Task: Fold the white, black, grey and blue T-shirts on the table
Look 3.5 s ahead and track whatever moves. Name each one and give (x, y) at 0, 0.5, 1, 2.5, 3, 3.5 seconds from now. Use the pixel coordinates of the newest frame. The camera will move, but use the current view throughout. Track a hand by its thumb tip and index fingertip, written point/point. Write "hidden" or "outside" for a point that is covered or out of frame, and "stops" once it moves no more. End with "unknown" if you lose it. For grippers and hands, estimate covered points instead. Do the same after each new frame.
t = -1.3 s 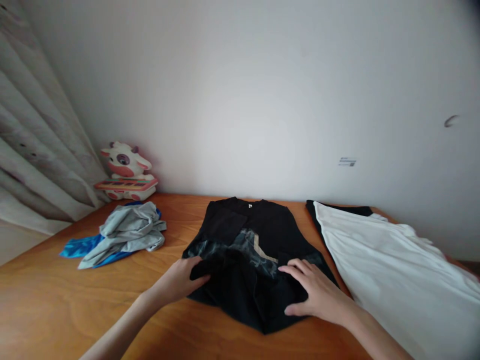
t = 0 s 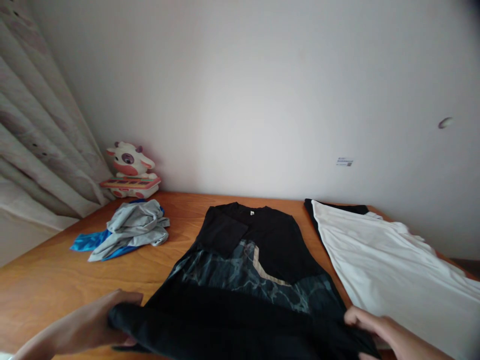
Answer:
black printed T-shirt: hidden hidden (254, 277) (250, 268) (243, 284) (237, 300)

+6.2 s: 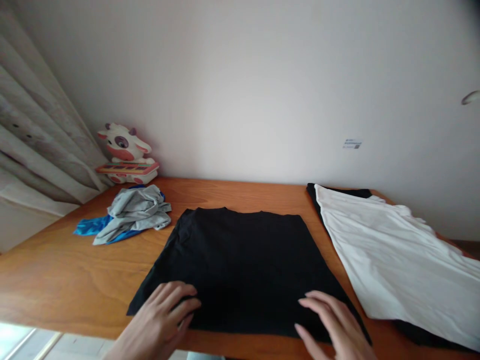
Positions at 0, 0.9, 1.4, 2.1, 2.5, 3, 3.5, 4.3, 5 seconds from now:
left hand: (180, 312)/(194, 301) (196, 329)/(209, 295) (199, 295)/(196, 260) (236, 231)/(237, 224) (213, 219)/(205, 210) (225, 222)/(222, 223) (242, 242)/(243, 236) (241, 242)/(243, 234) (241, 238)/(241, 228)
right hand: (313, 324)/(308, 303) (308, 343)/(295, 315) (280, 313)/(286, 275) (248, 231)/(250, 237) (279, 224)/(288, 218) (276, 220)/(277, 221) (262, 228)/(263, 231) (261, 231)/(261, 235) (262, 232)/(261, 229)

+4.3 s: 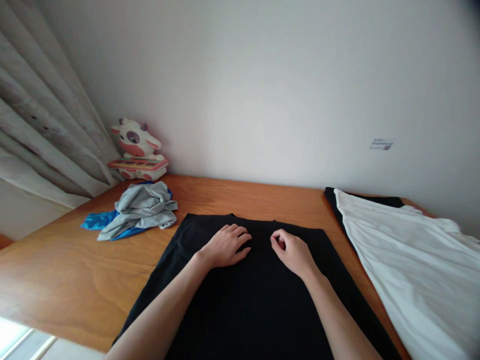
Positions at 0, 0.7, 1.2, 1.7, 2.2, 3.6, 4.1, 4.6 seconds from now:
left hand: (250, 249)/(252, 240) (250, 244)/(250, 232) (213, 221)/(202, 212) (206, 220)/(209, 217) (209, 226)/(203, 227) (240, 255)/(243, 244) (234, 244)/(234, 233) (231, 236)/(228, 230)
right hand: (274, 239)/(273, 242) (274, 239)/(272, 236) (292, 232)/(303, 227) (301, 236)/(305, 230) (302, 241)/(302, 233) (285, 249)/(281, 244) (285, 248)/(281, 248) (286, 248)/(281, 248)

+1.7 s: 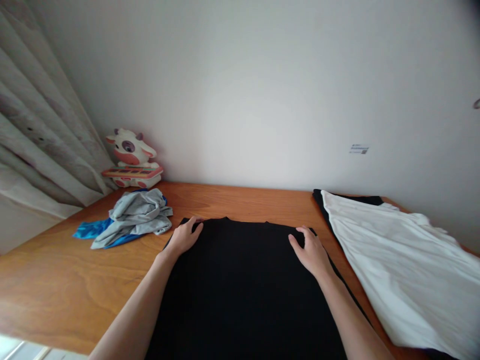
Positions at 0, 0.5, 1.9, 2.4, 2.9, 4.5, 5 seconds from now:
black printed T-shirt: (246, 290) (246, 290) (246, 290) (246, 290) (246, 290) (261, 285) (369, 302)
left hand: (201, 224)/(204, 221) (204, 229)/(198, 231) (234, 255)/(236, 245) (228, 245)/(228, 235) (225, 238)/(222, 232) (203, 231)/(196, 228) (242, 209)/(240, 211)
right hand: (291, 235)/(295, 229) (292, 239)/(292, 232) (276, 247)/(272, 243) (276, 246)/(273, 247) (277, 247)/(273, 247) (301, 248)/(302, 247) (375, 293)/(385, 309)

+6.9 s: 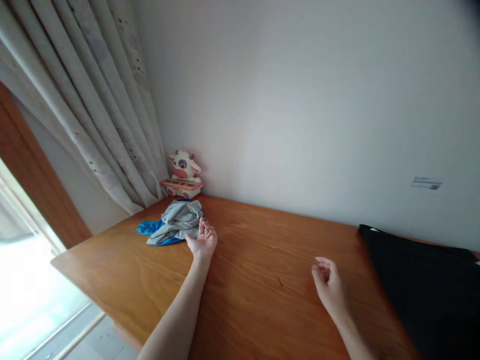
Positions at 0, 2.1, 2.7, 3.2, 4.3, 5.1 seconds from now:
grey T-shirt: (179, 221) (275, 263) (273, 263) (271, 263) (284, 280) (275, 272)
right hand: (314, 266)/(316, 260) (309, 270)/(304, 255) unknown

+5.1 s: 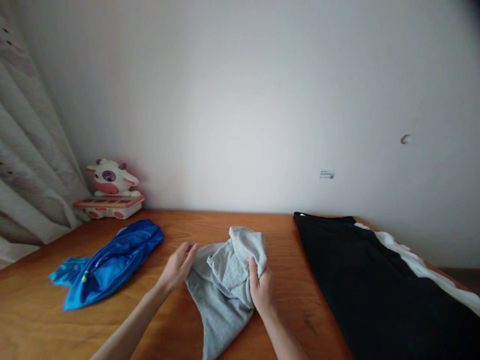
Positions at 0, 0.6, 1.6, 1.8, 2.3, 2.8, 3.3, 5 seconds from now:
grey T-shirt: (229, 278) (237, 270) (236, 270) (236, 270) (235, 264) (230, 269) (232, 267) (229, 278)
left hand: (196, 248)/(199, 250) (235, 272)/(229, 260) (234, 277)/(224, 247) (236, 277)/(226, 247) (220, 260)/(220, 252) (222, 260)/(221, 255) (210, 251)/(214, 248) (218, 257)/(223, 255)
right hand: (253, 260)/(247, 259) (246, 269)/(244, 253) (253, 258)/(250, 251) (259, 257)/(249, 254) (265, 257)/(265, 245) (254, 257)/(253, 249) (270, 251)/(264, 248) (225, 293)/(234, 259)

